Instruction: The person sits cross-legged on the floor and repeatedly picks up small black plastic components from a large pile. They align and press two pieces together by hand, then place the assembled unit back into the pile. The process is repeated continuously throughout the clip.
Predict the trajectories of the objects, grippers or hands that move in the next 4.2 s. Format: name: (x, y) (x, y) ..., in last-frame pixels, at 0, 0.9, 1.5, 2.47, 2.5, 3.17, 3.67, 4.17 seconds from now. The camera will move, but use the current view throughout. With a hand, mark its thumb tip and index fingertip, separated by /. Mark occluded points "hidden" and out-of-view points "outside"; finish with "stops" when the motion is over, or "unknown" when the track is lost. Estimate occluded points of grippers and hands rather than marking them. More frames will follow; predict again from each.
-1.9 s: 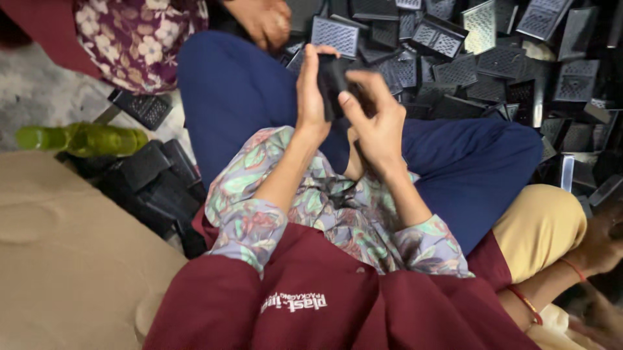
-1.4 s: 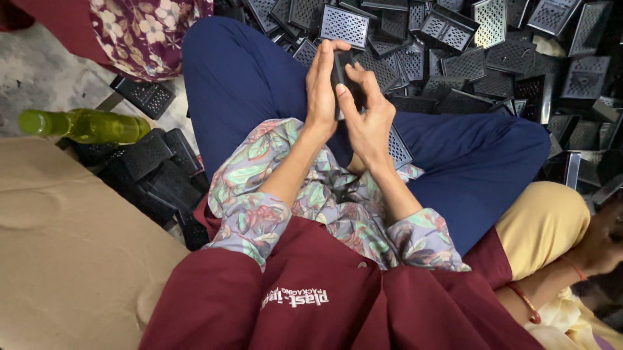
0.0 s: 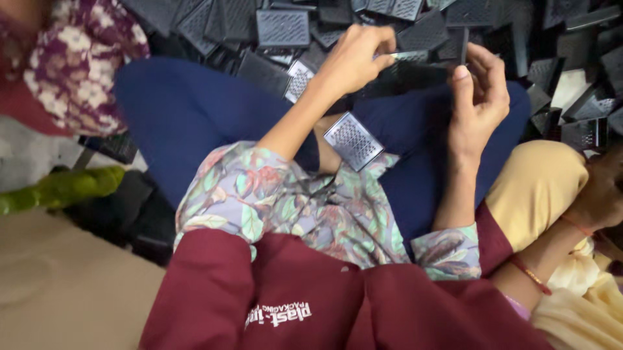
black plastic case: (464, 49) (387, 64) (371, 67) (374, 63) (370, 63) (317, 116) (344, 175) (344, 175)
perforated black plastic plate: (352, 141) (352, 141) (352, 141) (352, 141) (352, 141) (354, 146) (377, 79) (353, 110)
perforated black plastic plate: (409, 57) (376, 64) (365, 62) (368, 60) (365, 60) hidden hidden hidden
left hand: (389, 58)/(386, 48) (375, 21)/(395, 25) (351, 23)/(383, 35) (352, 29)/(376, 35) (343, 29)/(369, 37) (301, 72)/(302, 81) (363, 94)/(365, 96) (355, 96)/(357, 90)
right hand: (458, 67)/(467, 50) (390, 79)/(402, 57) (373, 80)/(384, 59) (365, 81)/(380, 44) (361, 85)/(376, 46) (351, 121)/(355, 98) (380, 78)/(382, 56) outside

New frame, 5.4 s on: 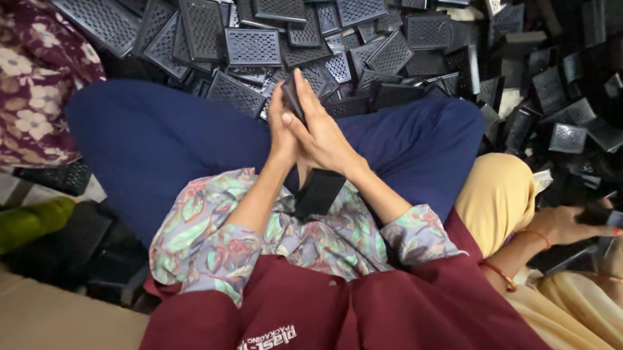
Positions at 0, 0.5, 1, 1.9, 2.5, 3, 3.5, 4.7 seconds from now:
black plastic case: (319, 192) (319, 192) (319, 192) (319, 192) (320, 191) (310, 131) (204, 166) hidden
perforated black plastic plate: (293, 99) outside outside (348, 66) (342, 81) (322, 113) (194, 164) hidden
left hand: (296, 93)/(295, 75) (342, 18)/outside unknown
right hand: (290, 106)/(303, 57) (399, 13)/outside (402, 17)/outside (338, 86)/(349, 34) (341, 88)/(355, 53) (322, 119)/(328, 76) (266, 107)/(253, 101) (311, 100)/(302, 88)

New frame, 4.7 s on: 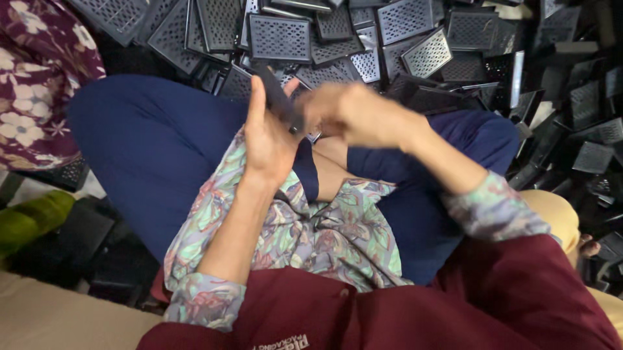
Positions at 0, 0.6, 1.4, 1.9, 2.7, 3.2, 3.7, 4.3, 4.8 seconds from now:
black perforated plastic tray: (279, 99) (308, 131) (301, 141) (294, 140) (353, 157) (346, 200) stops
black perforated plastic tray: hidden hidden hidden hidden hidden hidden hidden (318, 35) (302, 107)
left hand: (257, 87)/(280, 72) (268, 86)/(307, 70) unknown
right hand: (330, 109)/(322, 96) (359, 19)/(370, 3) (316, 129)/(324, 109) (291, 142)/(300, 114) (400, 111)/(375, 110) outside outside (332, 52)/(336, 24) (304, 50)/(300, 21)

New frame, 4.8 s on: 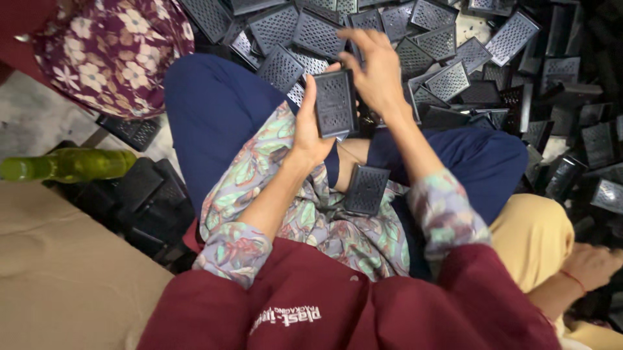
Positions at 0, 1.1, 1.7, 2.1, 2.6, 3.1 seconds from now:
black perforated plastic tray: (335, 103) (343, 111) (324, 110) (323, 101) (319, 115) (351, 112)
left hand: (305, 77)/(336, 66) (329, 85)/(342, 82) (311, 81)/(331, 80) (310, 84)/(330, 78) (304, 85)/(327, 81) (312, 86)/(331, 93)
right hand: (344, 58)/(343, 37) (340, 122)/(341, 107) (335, 113)/(339, 86) (326, 115)/(343, 77) (319, 127)/(326, 87) (360, 130)/(368, 111)

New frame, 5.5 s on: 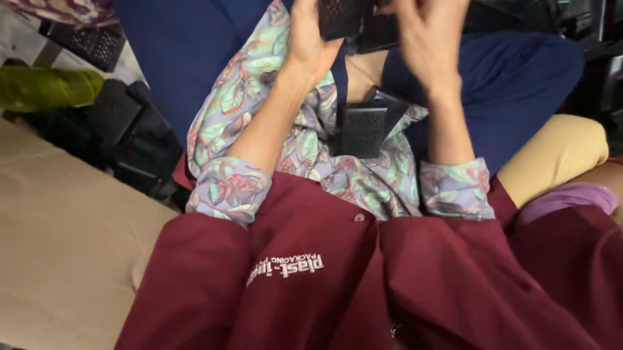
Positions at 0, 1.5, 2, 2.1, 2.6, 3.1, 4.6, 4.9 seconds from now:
black perforated plastic tray: (389, 109) (389, 109) (389, 109) (389, 109) (389, 109) (389, 109) (412, 100) (402, 101)
black perforated plastic tray: (361, 130) (361, 130) (361, 130) (361, 130) (361, 130) (361, 130) (359, 99) (362, 99)
black perforated plastic tray: (343, 17) (347, 21) (335, 37) (335, 37) (335, 14) outside hidden hidden
right hand: outside outside/(385, 24) (352, 15)/(354, 9) (348, 15)/(352, 11) (331, 26)/outside (404, 25)/(420, 3) (416, 94)/(425, 77) (404, 84)/(402, 75)

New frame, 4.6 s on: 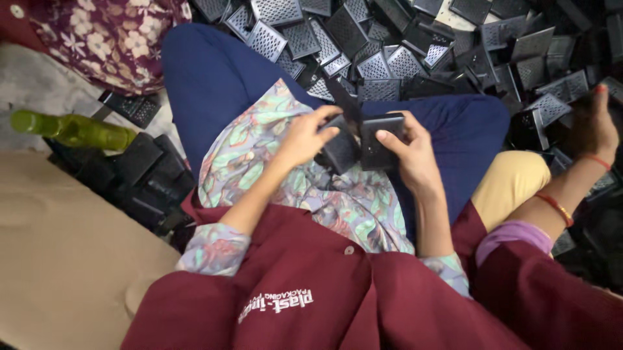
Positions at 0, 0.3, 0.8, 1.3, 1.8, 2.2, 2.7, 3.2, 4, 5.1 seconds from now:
black perforated plastic tray: (383, 142) (376, 147) (382, 135) (379, 122) hidden hidden hidden hidden hidden hidden
black perforated plastic tray: (339, 144) (343, 147) (368, 133) (365, 121) hidden hidden hidden hidden hidden hidden
perforated black plastic plate: hidden hidden hidden hidden hidden hidden hidden (352, 44) (346, 72) (320, 87)
left hand: (337, 131)/(338, 110) (346, 134)/(346, 115) (330, 95)/(343, 69) (369, 85)/(371, 77) (327, 63)/(338, 63) (321, 73)/(334, 74) (312, 60)/(309, 47) (301, 56)/(314, 49) (275, 47)/(330, 41) (285, 59)/(308, 64)
right hand: (385, 136)/(390, 124) (375, 133)/(373, 128) (389, 115)/(374, 118) (401, 92)/(378, 82) (104, 303)/(24, 217) (345, 34)/(352, 20) (350, 56)/(348, 58) (353, 44)/(358, 30) (358, 61)/(342, 76) (310, 111)/(318, 71)

